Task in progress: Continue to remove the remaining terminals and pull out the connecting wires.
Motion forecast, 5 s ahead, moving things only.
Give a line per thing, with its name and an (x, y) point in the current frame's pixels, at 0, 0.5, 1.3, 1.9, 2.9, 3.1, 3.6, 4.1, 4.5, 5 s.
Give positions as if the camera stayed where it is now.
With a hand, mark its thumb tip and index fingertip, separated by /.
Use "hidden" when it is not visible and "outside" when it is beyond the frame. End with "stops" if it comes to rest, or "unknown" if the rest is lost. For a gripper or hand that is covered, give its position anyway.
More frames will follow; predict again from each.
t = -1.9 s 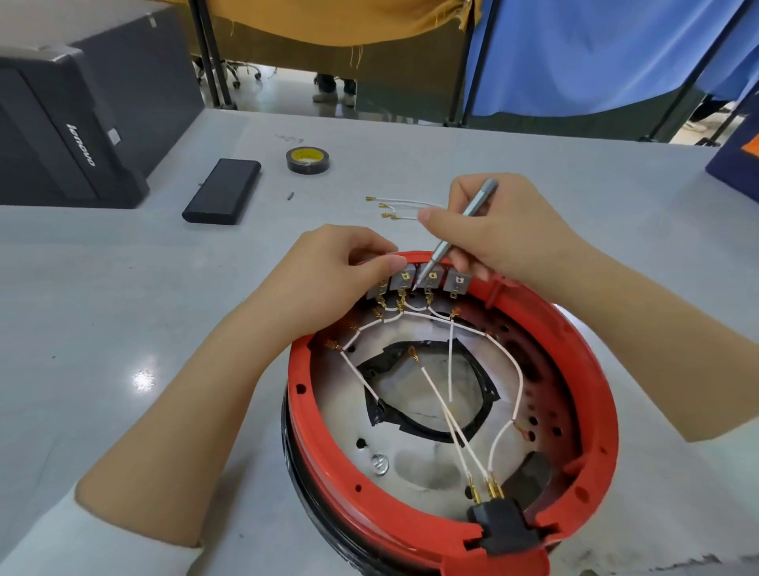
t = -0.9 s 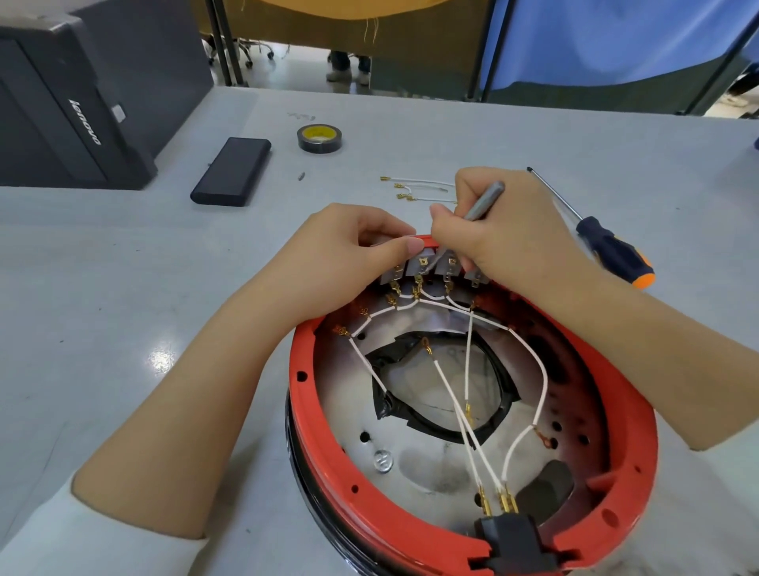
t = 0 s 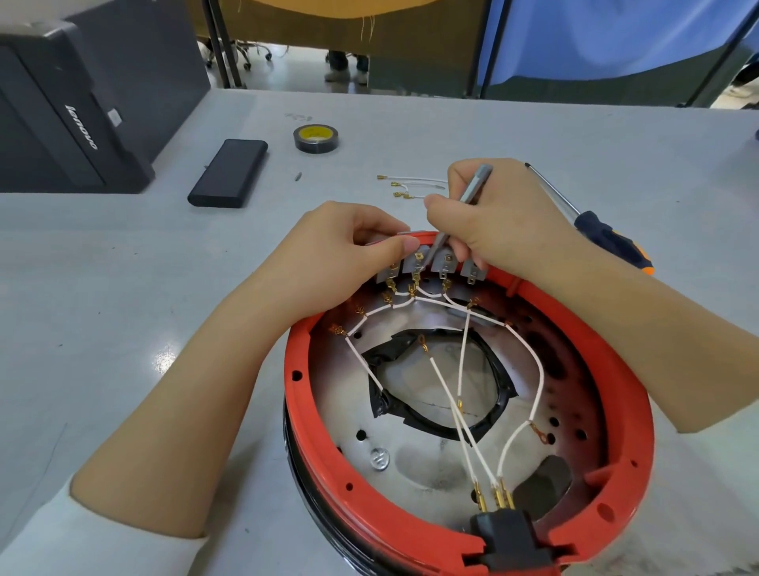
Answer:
round red cooker base: (466, 406) (465, 406) (468, 403) (489, 412) (500, 420) (500, 420) (499, 421) (500, 421) (501, 420) (495, 429)
slim silver screwdriver: (454, 220) (456, 225) (454, 220) (492, 223) (474, 230) (477, 232) (471, 224) (453, 230) (470, 223) (581, 297)
left hand: (419, 236)/(418, 237) (420, 237)/(418, 242) (419, 237)/(418, 242) (423, 246)/(423, 225) (438, 244)/(445, 243) (437, 245)/(448, 243) (436, 243)/(445, 242) (434, 248)/(444, 245) (438, 243)/(440, 237) (434, 247)/(437, 239)
right hand: (430, 200)/(461, 215) (426, 201)/(463, 223) (428, 189)/(463, 212) (467, 189)/(506, 215) (439, 211)/(481, 228) (442, 212)/(481, 232) (434, 211)/(478, 223) (431, 213)/(458, 226) (442, 195)/(476, 215) (499, 293)/(460, 294)

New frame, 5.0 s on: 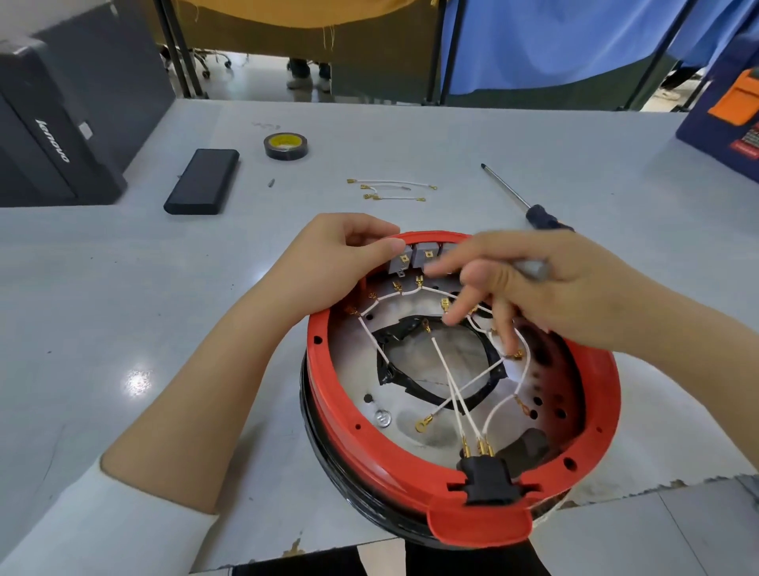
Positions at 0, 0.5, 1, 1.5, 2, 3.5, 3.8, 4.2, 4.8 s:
round red cooker base: (461, 386) (462, 386) (464, 386) (465, 386) (469, 388) (458, 366) (468, 355) (472, 344) (459, 381)
slim silver screwdriver: (519, 268) (480, 312) (505, 238) (503, 218) (520, 177) (509, 136) (446, 168) (433, 142) (462, 194)
white wire with several brass terminals: (499, 360) (468, 363) (435, 279) (427, 269) (447, 218) (425, 151) (389, 200) stops
left hand: (403, 240)/(405, 234) (402, 238)/(404, 232) (404, 238)/(402, 231) (403, 242)/(403, 233) (356, 127)/(408, 173) (408, 200)/(408, 202) (404, 231)/(418, 236) (411, 224)/(424, 230) (410, 226)/(425, 235)
right hand: (456, 270)/(425, 274) (473, 351)/(483, 358) (460, 280)/(498, 295) (456, 260)/(495, 268) (459, 226)/(507, 215) (471, 164)/(493, 150) (429, 191)/(434, 182) (418, 167)/(419, 161) (421, 226)/(438, 219)

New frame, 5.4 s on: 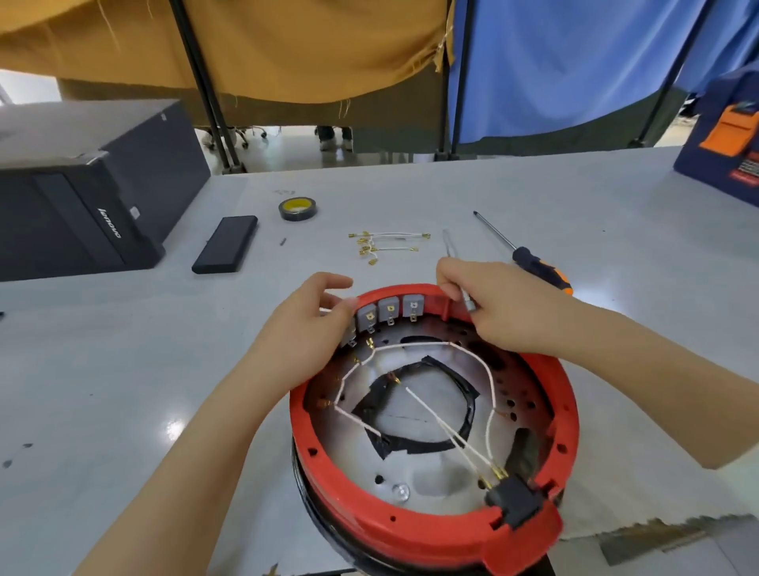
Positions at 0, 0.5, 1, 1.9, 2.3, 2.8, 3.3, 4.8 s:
round red cooker base: (434, 425) (414, 408) (413, 413) (420, 418) (433, 421) (441, 416) (442, 406) (437, 408)
slim silver screwdriver: (459, 271) (477, 260) (431, 257) (443, 262) (466, 244) (439, 253) (447, 249) (435, 260)
left hand: (356, 291)/(360, 278) (332, 295)/(336, 261) (353, 296)/(361, 269) (364, 289)/(385, 269) (370, 295)/(376, 276) (382, 285)/(405, 284) stops
right hand: (490, 304)/(461, 300) (464, 301)/(470, 292) (414, 292)/(429, 279) (442, 289)/(444, 287) (421, 218)/(422, 256) (412, 221)/(416, 255) (420, 223)/(455, 249) (406, 260)/(433, 270)

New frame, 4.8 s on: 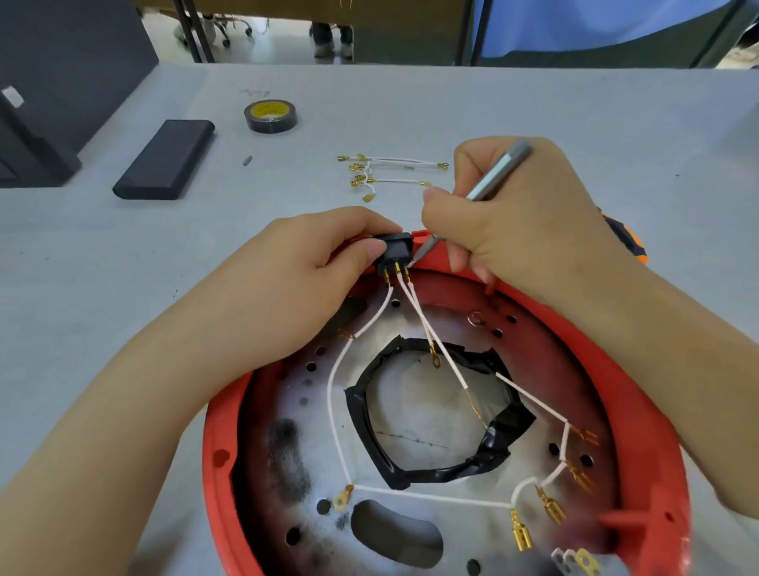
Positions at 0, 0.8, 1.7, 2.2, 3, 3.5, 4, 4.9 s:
round red cooker base: (447, 418) (444, 434) (444, 434) (440, 437) (440, 435) (443, 434) stops
slim silver screwdriver: (471, 203) (463, 217) (465, 212) (460, 202) (455, 222) (448, 192) (458, 212) (453, 199)
right hand: (421, 199)/(467, 221) (422, 192)/(469, 224) (417, 192)/(464, 224) (424, 205)/(460, 217) (407, 200)/(460, 227) (416, 206)/(449, 211) (410, 191)/(462, 222) (412, 196)/(456, 215)

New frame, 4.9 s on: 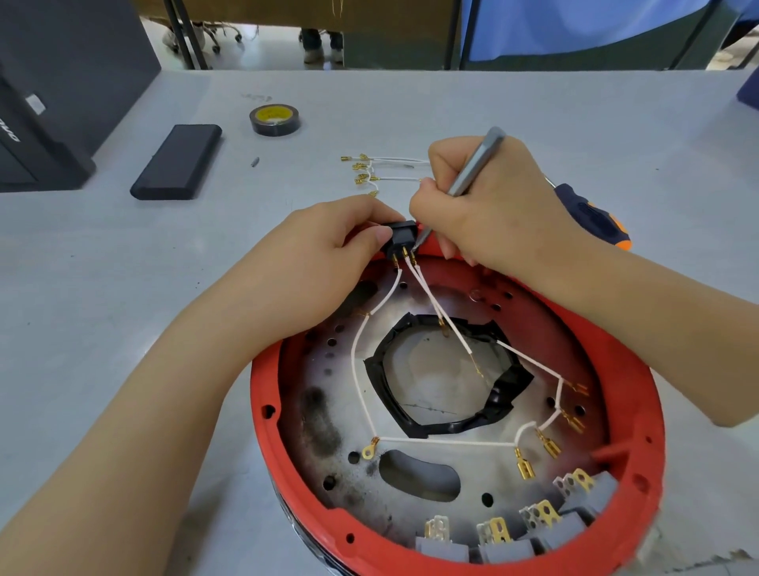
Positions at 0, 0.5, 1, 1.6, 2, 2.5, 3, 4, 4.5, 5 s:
slim silver screwdriver: (458, 189) (462, 197) (457, 206) (445, 179) (454, 187) (454, 190) (456, 187) (458, 188) (457, 189) (444, 179)
right hand: (420, 188)/(460, 203) (418, 185)/(467, 200) (414, 188)/(460, 208) (415, 186)/(451, 189) (415, 183)/(454, 197) (408, 183)/(456, 198) (415, 180)/(457, 198) (413, 190)/(462, 193) (414, 180)/(462, 195) (401, 176)/(447, 190)

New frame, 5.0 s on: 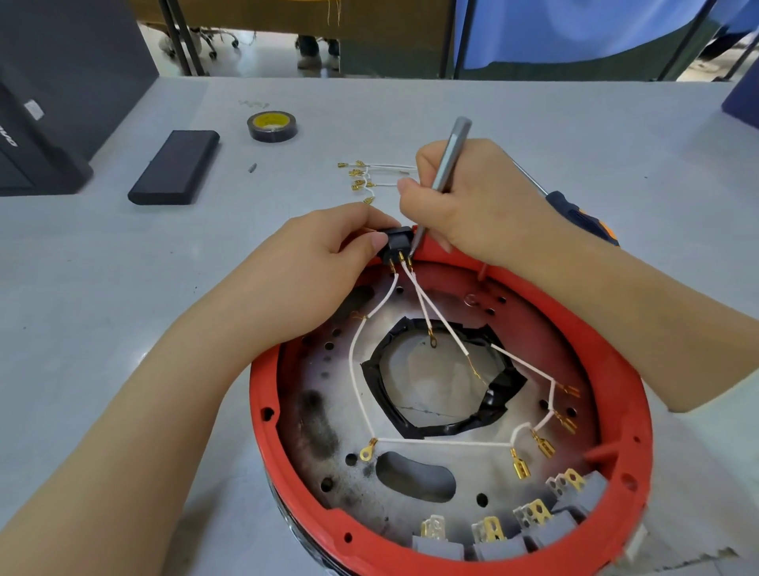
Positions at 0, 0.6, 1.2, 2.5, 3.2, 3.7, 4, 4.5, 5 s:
round red cooker base: (451, 404) (451, 402) (450, 410) (458, 395) (459, 382) (462, 365) (466, 372) (460, 390) (457, 395)
slim silver screwdriver: (440, 186) (480, 140) (488, 262) (455, 119) (479, 147) (420, 156) (442, 136) (491, 195) (464, 210)
short white wire with brass ends: (422, 306) (422, 306) (422, 306) hidden (388, 186) stops
left hand: (382, 227)/(412, 227) (381, 228)/(410, 228) (379, 231)/(409, 229) (421, 239)/(432, 224) (396, 209)/(394, 193) (384, 231)/(402, 219) (383, 231)/(405, 220) stops
right hand: (398, 183)/(443, 197) (428, 113)/(468, 151) (439, 316)/(448, 300) (361, 171)/(424, 133) (416, 208)/(455, 159) (411, 188)/(413, 171) (403, 161)/(427, 154) (434, 146)/(422, 231) (405, 183)/(444, 227)

